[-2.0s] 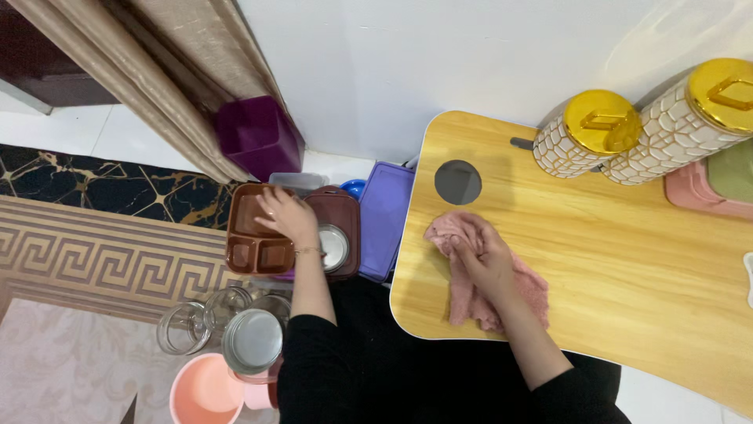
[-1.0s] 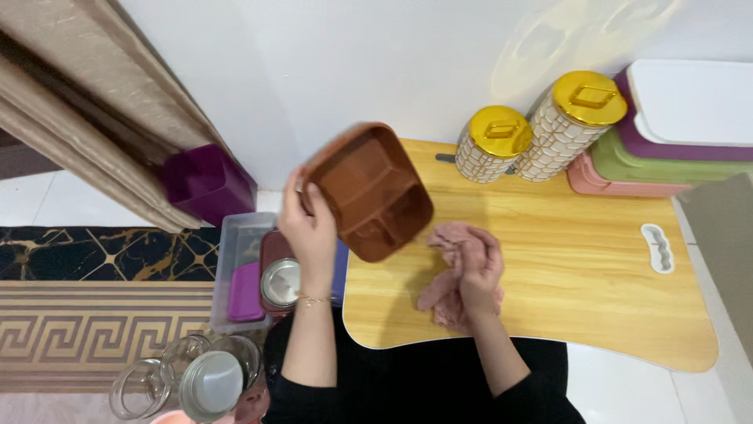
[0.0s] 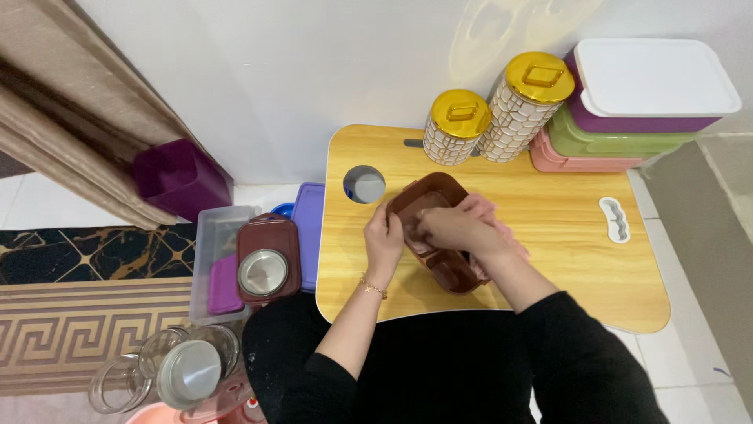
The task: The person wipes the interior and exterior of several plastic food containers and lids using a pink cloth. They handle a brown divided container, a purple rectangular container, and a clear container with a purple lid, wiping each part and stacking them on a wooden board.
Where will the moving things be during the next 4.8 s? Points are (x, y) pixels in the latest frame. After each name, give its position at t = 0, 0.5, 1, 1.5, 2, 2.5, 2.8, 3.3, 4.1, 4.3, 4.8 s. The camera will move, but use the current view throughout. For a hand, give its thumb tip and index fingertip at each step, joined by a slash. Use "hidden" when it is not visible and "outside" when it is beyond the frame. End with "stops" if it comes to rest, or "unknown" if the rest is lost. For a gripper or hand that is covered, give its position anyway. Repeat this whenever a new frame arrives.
brown divided food container: (440, 231) (444, 236) (453, 243) (458, 202) (449, 198) (437, 188) (441, 198) (444, 200) (437, 189) stops
pink cloth: (480, 230) (473, 236) (524, 198) (467, 228) (462, 221) (466, 235) (486, 188) (484, 216) (477, 239) (477, 250) (472, 221)
left hand: (393, 210)/(396, 196) (399, 214)/(400, 204) (423, 199)/(412, 193) (405, 191)/(398, 170) (396, 192)/(390, 167) (385, 194)/(378, 169) (390, 199)/(384, 172) (391, 200)/(385, 175) (385, 194)/(379, 167) stops
right hand: (427, 233)/(419, 231) (434, 240)/(417, 238) (540, 186)/(548, 154) (415, 209)/(422, 170) (437, 203)/(433, 178) (490, 207)/(474, 202) (472, 193)/(475, 180) (497, 193)/(483, 193) (454, 232)/(458, 204) (463, 236)/(453, 219) (463, 210)/(455, 174)

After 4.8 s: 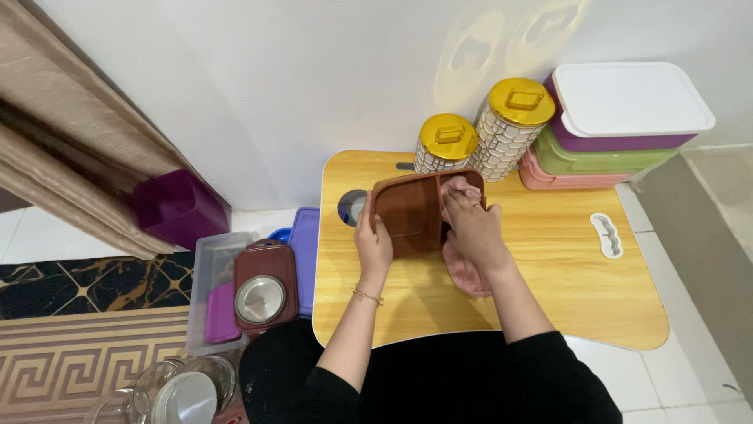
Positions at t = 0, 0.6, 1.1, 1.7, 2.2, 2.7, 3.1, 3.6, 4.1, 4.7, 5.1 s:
brown divided food container: (427, 212) (426, 214) (435, 222) (465, 244) (463, 247) (468, 235) stops
pink cloth: (464, 238) (474, 242) (475, 258) (522, 253) (477, 244) (471, 247) (449, 243) (487, 252) (513, 288) (506, 261) (489, 243)
left hand: (376, 216)/(370, 190) (374, 214)/(369, 193) (382, 213)/(379, 191) (428, 260)/(423, 214) (444, 286)/(426, 211) (443, 280)/(412, 206) (440, 272)/(416, 203) (445, 278)/(436, 212) (444, 277)/(435, 213) (443, 280)/(434, 215) (445, 279)/(421, 206)
right hand: (454, 228)/(444, 193) (474, 228)/(472, 217) (480, 222)/(483, 190) (528, 267)/(532, 244) (470, 225)/(473, 200) (461, 241)/(467, 211) (437, 269)/(436, 241) (453, 202)/(470, 175) (545, 274)/(539, 266) (515, 199)/(508, 208) (451, 227)/(451, 203)

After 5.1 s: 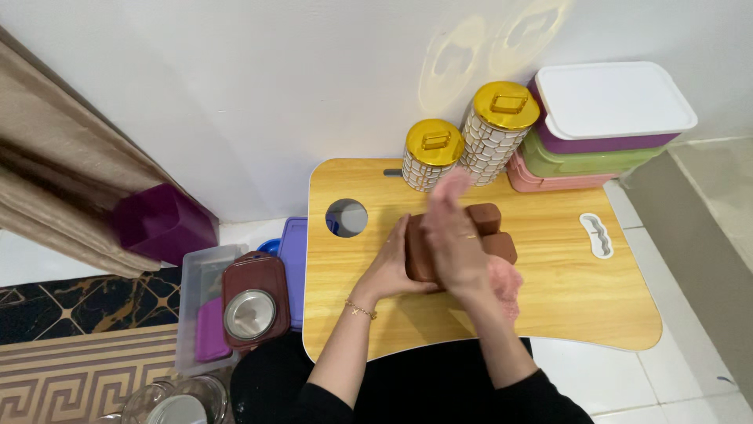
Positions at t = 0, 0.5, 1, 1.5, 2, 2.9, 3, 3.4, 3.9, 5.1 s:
brown divided food container: (460, 245) (463, 244) (443, 235) (436, 238) (427, 238) (396, 255) (398, 239) (388, 237) (435, 233) (438, 233)
pink cloth: (476, 250) (513, 241) (500, 264) (447, 242) (475, 269) (432, 243) (433, 249) (430, 277) (467, 281) (436, 285)
left hand: (434, 288)/(407, 214) (441, 302)/(429, 229) (412, 259)/(394, 226) (392, 242)/(390, 251) (362, 229)/(383, 228) (360, 231)/(374, 251) (358, 234)/(359, 234) (336, 225)/(351, 227) (370, 217)/(377, 209) (384, 242)/(382, 198)
right hand: (438, 235)/(437, 210) (542, 201)/(528, 196) (531, 228)/(532, 213) (453, 238)/(449, 217) (501, 196)/(483, 193) (469, 186)/(458, 180) (456, 191)/(444, 183) (455, 209)/(436, 204) (466, 266)/(472, 256) (395, 241)/(388, 210)

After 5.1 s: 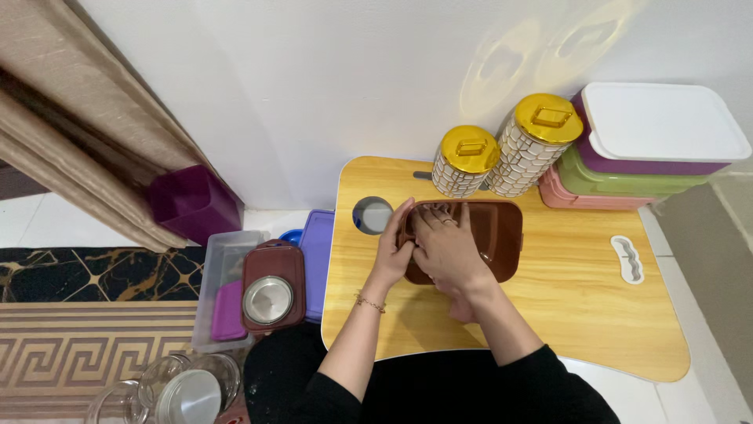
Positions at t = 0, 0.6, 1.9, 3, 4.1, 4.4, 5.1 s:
brown divided food container: (464, 240) (455, 228) (451, 235) (461, 242) (459, 241) (459, 239) (450, 235)
pink cloth: (456, 292) (453, 323) (468, 292) (472, 285) (457, 275) (454, 273) (474, 270)
right hand: (420, 244)/(416, 212) (420, 281)/(417, 246) (456, 258)/(445, 248) (419, 238)/(413, 223) (439, 217)/(429, 223) (442, 220)/(433, 211) (495, 224)/(499, 211)

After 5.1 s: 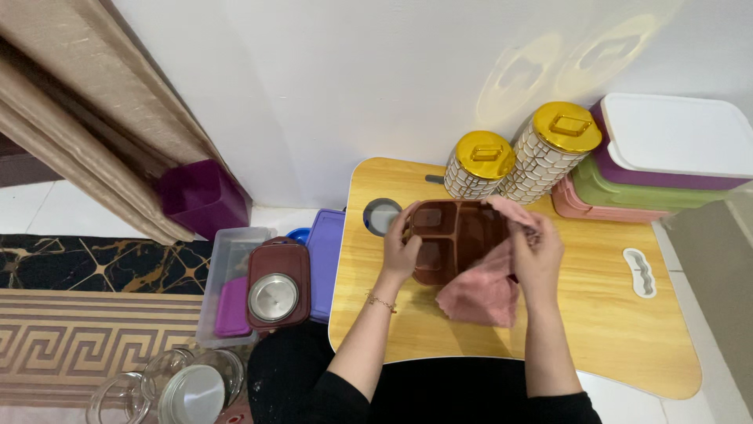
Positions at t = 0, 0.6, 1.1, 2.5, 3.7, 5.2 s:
pink cloth: (486, 278) (478, 291) (487, 296) (499, 282) (508, 279) (508, 285)
right hand: (509, 232)/(513, 220) (447, 272)/(443, 254) (435, 295)/(433, 282) (434, 285)/(430, 273) (472, 255)/(460, 224) (437, 249)/(428, 225)

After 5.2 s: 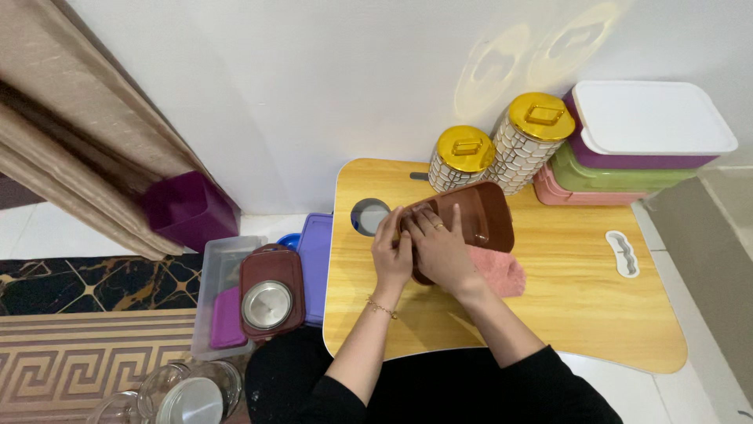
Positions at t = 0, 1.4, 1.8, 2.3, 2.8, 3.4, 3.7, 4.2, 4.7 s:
brown divided food container: (459, 228) (451, 228) (440, 216) (467, 227) (463, 236) (459, 239) (465, 236) (457, 236) (457, 236)
pink cloth: (489, 271) (477, 277) (501, 290) (494, 286) (454, 328) (525, 284) (556, 286) (331, 315) (328, 313)
maroon container lid: (272, 291) (272, 291) (272, 291) (272, 291) (272, 291) (272, 291) (272, 291) (260, 282) (268, 275)
left hand: (404, 231)/(400, 207) (399, 226)/(396, 202) (382, 219)/(381, 202) (406, 231)/(409, 211) (401, 231)/(405, 212) (406, 221)/(404, 213) (405, 219)/(398, 206) (239, 247)/(229, 242) (242, 262)/(233, 263)
right hand: (420, 242)/(410, 218) (443, 279)/(433, 264) (532, 254)/(531, 236) (543, 249)/(552, 225) (470, 257)/(478, 236) (530, 265)/(546, 250) (597, 277)/(600, 276) (325, 330)/(313, 314) (317, 316)/(303, 300)

